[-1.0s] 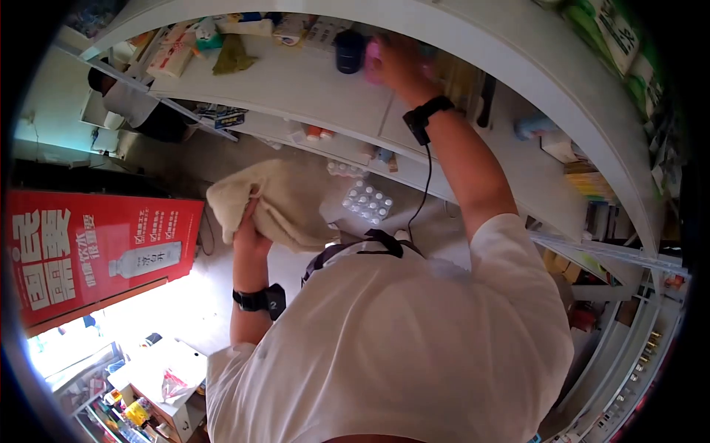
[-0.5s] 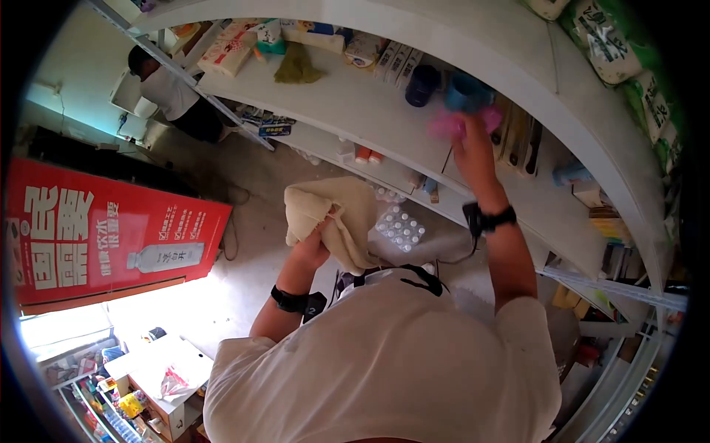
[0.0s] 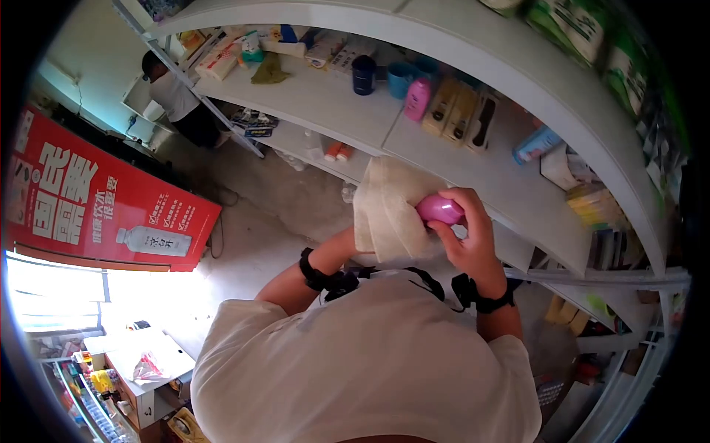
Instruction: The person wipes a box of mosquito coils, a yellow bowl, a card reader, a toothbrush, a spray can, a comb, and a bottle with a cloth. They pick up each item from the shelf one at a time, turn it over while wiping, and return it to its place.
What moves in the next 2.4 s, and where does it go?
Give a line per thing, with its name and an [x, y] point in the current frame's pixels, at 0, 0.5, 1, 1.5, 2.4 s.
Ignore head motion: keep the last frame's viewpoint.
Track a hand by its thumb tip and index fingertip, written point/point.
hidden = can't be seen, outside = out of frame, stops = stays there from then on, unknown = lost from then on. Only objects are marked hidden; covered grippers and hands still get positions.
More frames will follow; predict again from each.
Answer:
pink bottle: [440, 209] [522, 285] [454, 262] [376, 236] [341, 215]
cream cloth: [392, 208] [481, 253] [417, 276] [335, 245] [329, 219]
left hand: [409, 241]/[418, 209] [481, 257]/[487, 243] [431, 295]/[439, 261] [358, 265]/[359, 223] [335, 229]/[358, 211]
right hand: [433, 224]/[444, 193] [521, 297]/[545, 289] [458, 291]/[475, 266] [381, 279]/[397, 236] [354, 262]/[341, 243]

